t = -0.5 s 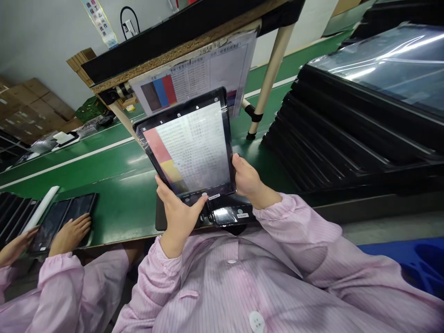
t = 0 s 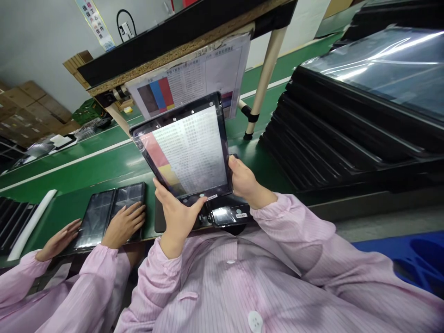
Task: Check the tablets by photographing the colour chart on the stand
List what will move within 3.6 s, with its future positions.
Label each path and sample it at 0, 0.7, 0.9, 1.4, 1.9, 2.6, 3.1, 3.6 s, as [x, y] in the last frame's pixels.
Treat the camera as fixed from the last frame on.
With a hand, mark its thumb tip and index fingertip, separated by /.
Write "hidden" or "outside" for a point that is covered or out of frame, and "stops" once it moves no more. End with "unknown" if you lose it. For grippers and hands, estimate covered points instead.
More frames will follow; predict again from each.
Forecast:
black tablet: [185, 153] [186, 157] [186, 155] [187, 154] [186, 154] [180, 173] [189, 190] [179, 199]
left hand: [204, 195]/[152, 178] [202, 201]/[153, 183] [203, 204]/[152, 184] [203, 204]/[152, 183] [203, 202]/[152, 183] [151, 199]/[150, 182] [159, 200]/[156, 186] [151, 197]/[152, 192]
right hand: [228, 153]/[205, 158] [232, 161]/[205, 159] [235, 163]/[207, 160] [235, 163]/[209, 157] [236, 162]/[207, 156] [231, 175]/[204, 156] [216, 173]/[207, 132] [231, 174]/[217, 171]

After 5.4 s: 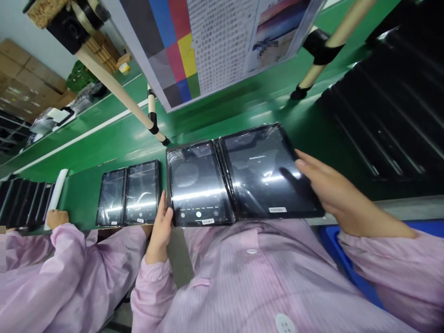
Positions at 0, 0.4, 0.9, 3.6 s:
black tablet: [269, 174] [261, 173] [286, 177] [211, 190]
right hand: [294, 161]/[291, 151] [280, 155]/[268, 146] [294, 157]/[298, 138] [249, 205]/[238, 173]

